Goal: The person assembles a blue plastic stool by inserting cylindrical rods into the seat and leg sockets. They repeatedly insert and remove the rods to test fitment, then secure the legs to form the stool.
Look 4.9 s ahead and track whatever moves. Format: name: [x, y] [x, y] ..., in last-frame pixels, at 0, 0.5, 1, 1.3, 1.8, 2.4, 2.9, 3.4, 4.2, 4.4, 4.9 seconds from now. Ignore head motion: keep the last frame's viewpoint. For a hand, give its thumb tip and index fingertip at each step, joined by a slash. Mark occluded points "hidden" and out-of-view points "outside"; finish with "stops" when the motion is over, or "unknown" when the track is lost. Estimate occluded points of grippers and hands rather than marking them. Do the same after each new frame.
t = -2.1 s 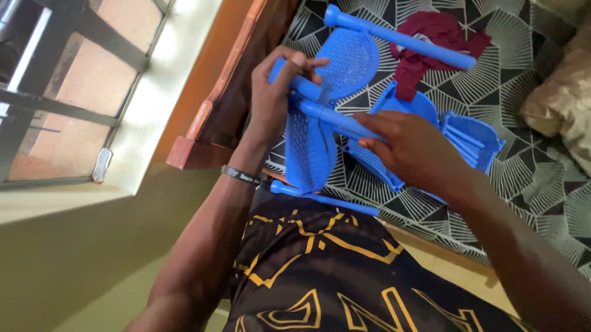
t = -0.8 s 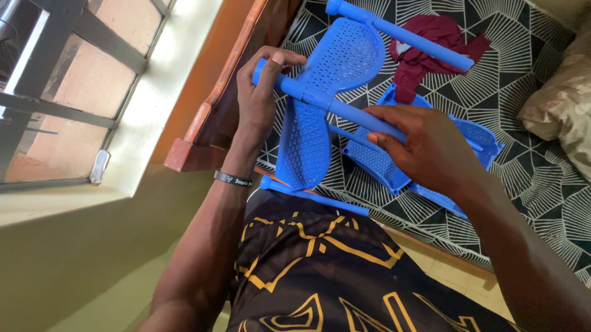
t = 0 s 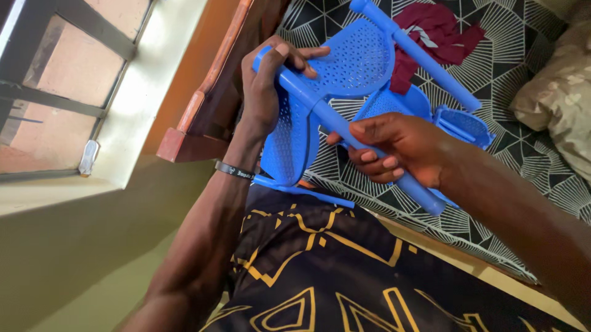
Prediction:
blue perforated plastic tray with legs: [319, 100] [322, 87] [319, 93] [318, 96] [319, 101] [312, 103] [315, 99] [320, 103] [317, 103] [316, 102] [320, 97]
long blue plastic rod: [377, 157] [374, 134] [381, 128] [381, 132] [376, 142] [376, 141] [374, 135] [375, 149] [376, 143] [389, 139] [393, 135]
short blue plastic foot: [274, 68] [282, 65] [268, 83] [284, 89] [284, 99] [262, 92] [262, 93] [272, 101] [274, 105] [271, 98] [270, 89]
left hand: [279, 47]/[295, 67] [279, 26]/[289, 53] [260, 14]/[281, 77] [282, 32]/[284, 74] [279, 44]/[283, 78] [228, 30]/[294, 53] [240, 29]/[296, 40] [251, 42]/[314, 42] [234, 42]/[295, 40] [231, 45]/[272, 50] [233, 41]/[282, 52]
right hand: [353, 126]/[333, 143] [353, 147]/[349, 125] [352, 131]/[368, 124] [356, 134]/[368, 131] [353, 141]/[359, 145] [365, 160]/[352, 127] [354, 148]/[351, 121] [356, 159]/[345, 140] [347, 147]/[358, 149] [338, 137]/[347, 123] [335, 128]/[343, 106]

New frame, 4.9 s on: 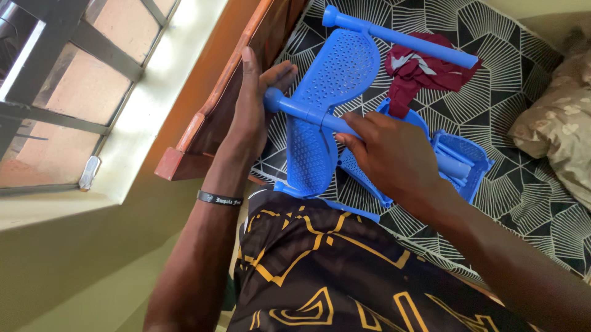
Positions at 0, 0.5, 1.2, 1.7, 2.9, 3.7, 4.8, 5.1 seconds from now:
blue perforated plastic tray with legs: [323, 109] [324, 111] [327, 114] [326, 115] [316, 110] [331, 110] [326, 127] [343, 124]
long blue plastic rod: [392, 146] [394, 148] [382, 153] [390, 174] [392, 127] [404, 117] [346, 132] [294, 139]
short blue plastic foot: [275, 101] [281, 101] [291, 106] [294, 104] [273, 104] [284, 115] [279, 194] [280, 185]
left hand: [243, 56]/[287, 67] [258, 57]/[313, 82] [276, 64]/[322, 103] [278, 65]/[329, 106] [268, 88]/[280, 82] [286, 110]/[284, 106] [295, 140]/[284, 131] [282, 137]/[288, 125]
right hand: [337, 139]/[345, 118] [341, 134]/[345, 124] [349, 138]/[346, 151] [352, 135]/[339, 160] [338, 131]/[336, 118] [352, 130]/[348, 115] [302, 183]/[294, 166] [431, 124]/[467, 108]

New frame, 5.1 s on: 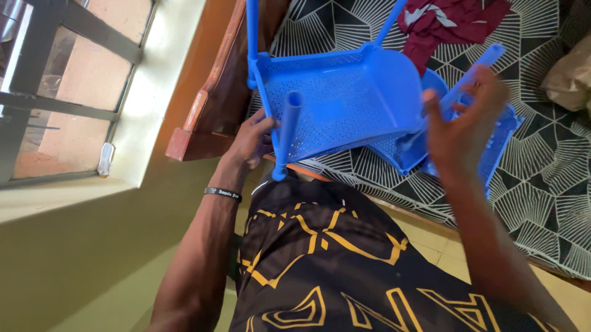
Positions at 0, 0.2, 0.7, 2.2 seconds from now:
blue perforated plastic tray with legs: [340, 103] [342, 99] [338, 95] [372, 95]
long blue plastic rod: [289, 124] [269, 123] [250, 82] [261, 70]
short blue plastic foot: [279, 172] [280, 173] [269, 169] [293, 149]
left hand: [276, 123]/[282, 110] [269, 115]/[278, 111] [254, 96]/[265, 110] [265, 62]/[234, 44]
right hand: [431, 97]/[472, 76] [450, 74]/[461, 66] [451, 72]/[462, 53] [445, 109]/[441, 109]

